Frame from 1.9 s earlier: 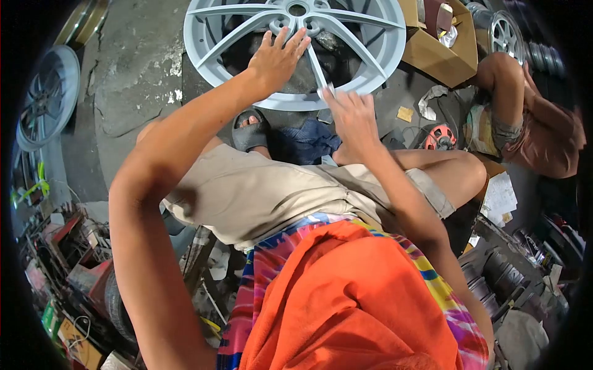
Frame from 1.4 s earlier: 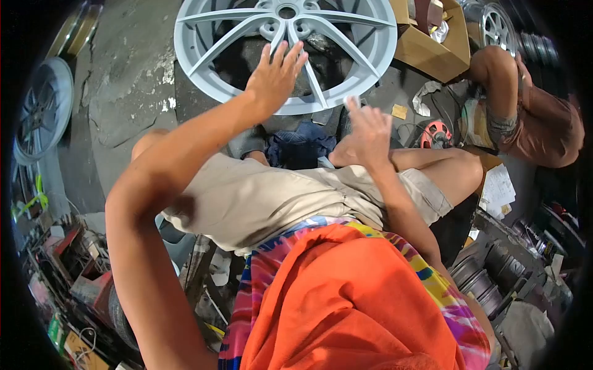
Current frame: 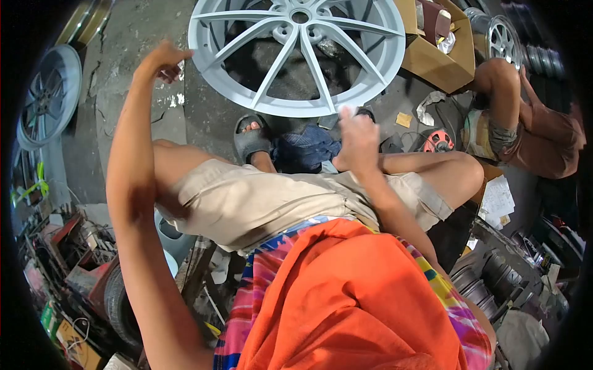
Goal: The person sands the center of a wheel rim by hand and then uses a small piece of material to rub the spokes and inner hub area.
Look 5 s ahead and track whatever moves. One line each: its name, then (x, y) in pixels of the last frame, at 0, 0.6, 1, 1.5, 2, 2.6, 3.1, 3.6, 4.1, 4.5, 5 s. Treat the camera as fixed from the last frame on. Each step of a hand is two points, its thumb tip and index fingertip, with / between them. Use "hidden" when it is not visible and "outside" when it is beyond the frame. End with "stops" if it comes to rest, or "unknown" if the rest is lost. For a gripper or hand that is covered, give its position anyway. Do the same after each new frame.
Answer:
small piece of sandpaper: (347, 111) (379, 17) (364, 35) (309, 32) (303, 19) (313, 50) (314, 59) (311, 95) (310, 93) (308, 46) (310, 121)
left hand: (195, 51)/(181, 64) (226, 75)/(230, 87) (203, 60)/(203, 67) (261, 35)/(241, 39) (264, 41)/(231, 45) stops
right hand: (343, 126)/(344, 109) (375, 24)/(375, 16) (361, 33)/(363, 40) (305, 41)/(305, 33) (299, 26)/(304, 26) (309, 68)/(308, 53) (309, 68)/(309, 56) (311, 112)/(308, 92) (310, 113)/(307, 95) (310, 65)/(306, 51) (315, 140)/(307, 122)

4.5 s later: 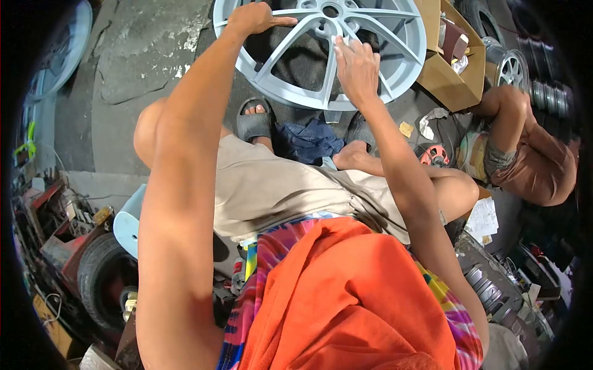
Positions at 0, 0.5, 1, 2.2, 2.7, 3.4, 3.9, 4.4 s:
small piece of sandpaper: (340, 40) (327, 113) (336, 74) (370, 54) (340, 20) (342, 18) (384, 91) (354, 29)
left hand: (293, 22)/(255, 23) (294, 23)/(258, 23) (292, 26)/(257, 24) (294, 26)/(256, 24) (290, 27)/(257, 25) (297, 26)/(255, 25) (296, 24)/(258, 23) (324, 30)/(336, 15)
right hand: (338, 59)/(337, 44) (328, 133)/(325, 113) (335, 93)/(333, 76) (371, 66)/(367, 51) (346, 26)/(341, 22) (346, 18)/(342, 17) (386, 111)/(382, 86) (360, 45)/(355, 33)

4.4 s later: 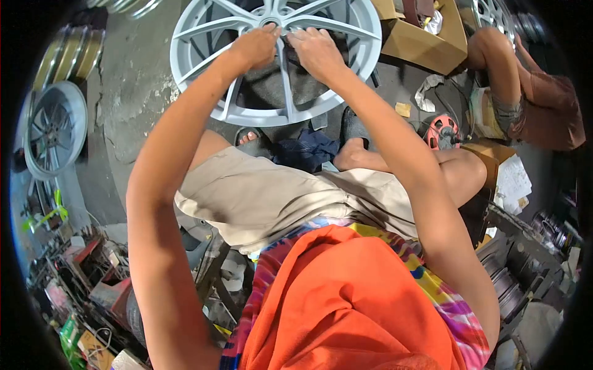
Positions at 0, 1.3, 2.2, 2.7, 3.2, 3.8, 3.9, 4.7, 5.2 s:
light grey ten-spoke wheel rim: (272, 33) (274, 36) (269, 37) (271, 35) (270, 33) (263, 36) (266, 37) (264, 37) (259, 39)
small piece of sandpaper: (290, 35) (334, 65) (319, 56) (384, 74) (346, 23) (321, 70) (321, 70) (284, 34) (282, 34)
left hand: (268, 48)/(274, 29) (280, 69)/(292, 40) (229, 76)/(229, 87) (236, 75)/(240, 83) (251, 72)/(243, 83) (227, 40)/(215, 42) (228, 44)/(215, 41) (212, 46)/(202, 47) (203, 46)/(194, 50)
right hand: (302, 49)/(294, 39) (350, 86)/(336, 68) (333, 69)/(319, 59) (385, 87)/(380, 74) (342, 22)/(345, 24) (318, 78)/(317, 72) (318, 82)/(315, 69) (288, 47)/(285, 38) (284, 37)/(284, 34)

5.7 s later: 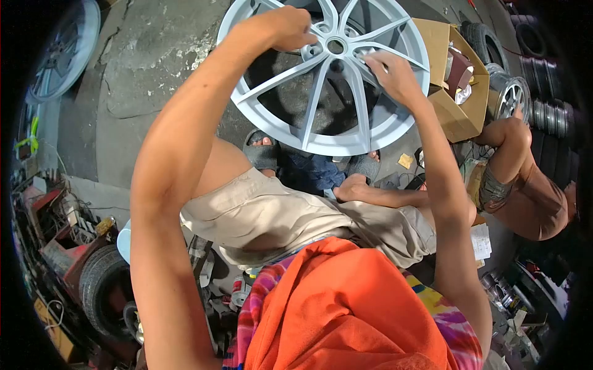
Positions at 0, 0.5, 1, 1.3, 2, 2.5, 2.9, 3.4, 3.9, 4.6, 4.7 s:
small piece of sandpaper: (363, 55) (413, 108) (423, 117) (394, 90) (351, 62) (335, 57) (372, 113) (366, 90) (366, 89) (361, 74) (347, 61)
left hand: (317, 42)/(300, 35) (362, 42)/(351, 30) (357, 10)/(342, 9) (307, 8)/(290, 12) (273, 40)/(254, 35) (271, 33)/(254, 32) (277, 40)/(258, 45) (290, 38)/(269, 41) (288, 35)/(266, 39) (286, 35)/(263, 33) (281, 35)/(259, 34)
right hand: (370, 61)/(368, 58) (414, 111)/(411, 107) (422, 121)/(420, 116) (390, 100)/(389, 90) (352, 67)/(350, 64) (339, 61)/(337, 57) (370, 122)/(366, 109) (366, 107)/(363, 94) (365, 105)/(361, 91) (360, 81)/(356, 75) (350, 63)/(347, 60)

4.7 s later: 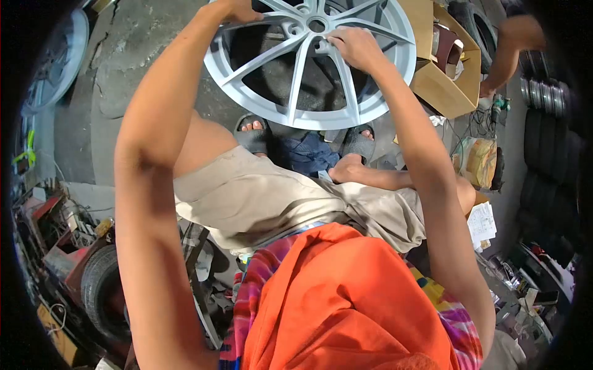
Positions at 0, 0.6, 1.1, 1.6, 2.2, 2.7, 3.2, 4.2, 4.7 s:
small piece of sandpaper: (329, 37) (364, 129) (355, 97) (362, 113) (369, 139) (362, 125) (356, 131) (343, 44) (382, 92)
left hand: (262, 18)/(241, 20) (327, 69)/(329, 42) (335, 77)/(349, 51) (334, 78)/(347, 47) (334, 92)/(352, 65) (337, 99)/(352, 69) (328, 48)/(316, 19) (209, 44)/(206, 54) (221, 56)/(220, 74)
right hand: (331, 39)/(329, 37) (359, 140)/(359, 122) (360, 119)/(357, 102) (361, 123)/(358, 107) (366, 152)/(366, 135) (359, 140)/(359, 121) (351, 147)/(355, 127) (345, 56)/(342, 46) (379, 101)/(377, 89)

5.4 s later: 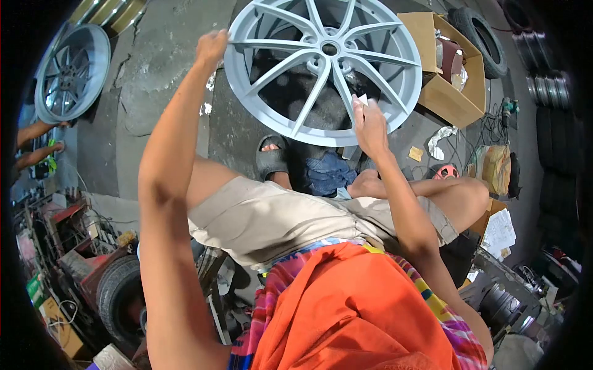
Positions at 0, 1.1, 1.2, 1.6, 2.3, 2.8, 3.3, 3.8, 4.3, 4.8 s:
small piece of sandpaper: (360, 100) (342, 52) (332, 55) (342, 53) (337, 52) (340, 55) (333, 57) (336, 59) (390, 123) (387, 142)
left hand: (228, 31)/(228, 37) (261, 33)/(251, 29) (259, 36)/(248, 31) (257, 37)/(246, 38) (253, 42)/(240, 41) (254, 42)/(241, 44) (265, 40)/(250, 42) (278, 37)/(265, 39) (291, 39)/(281, 39) (303, 61)/(296, 50)
right hand: (357, 103)/(354, 100) (340, 59)/(338, 56) (335, 61)/(332, 58) (339, 58)/(339, 56) (343, 61)/(338, 54) (339, 60)/(339, 56) (335, 67)/(333, 60) (336, 71)/(336, 63) (387, 128)/(380, 129) (379, 140)/(385, 141)

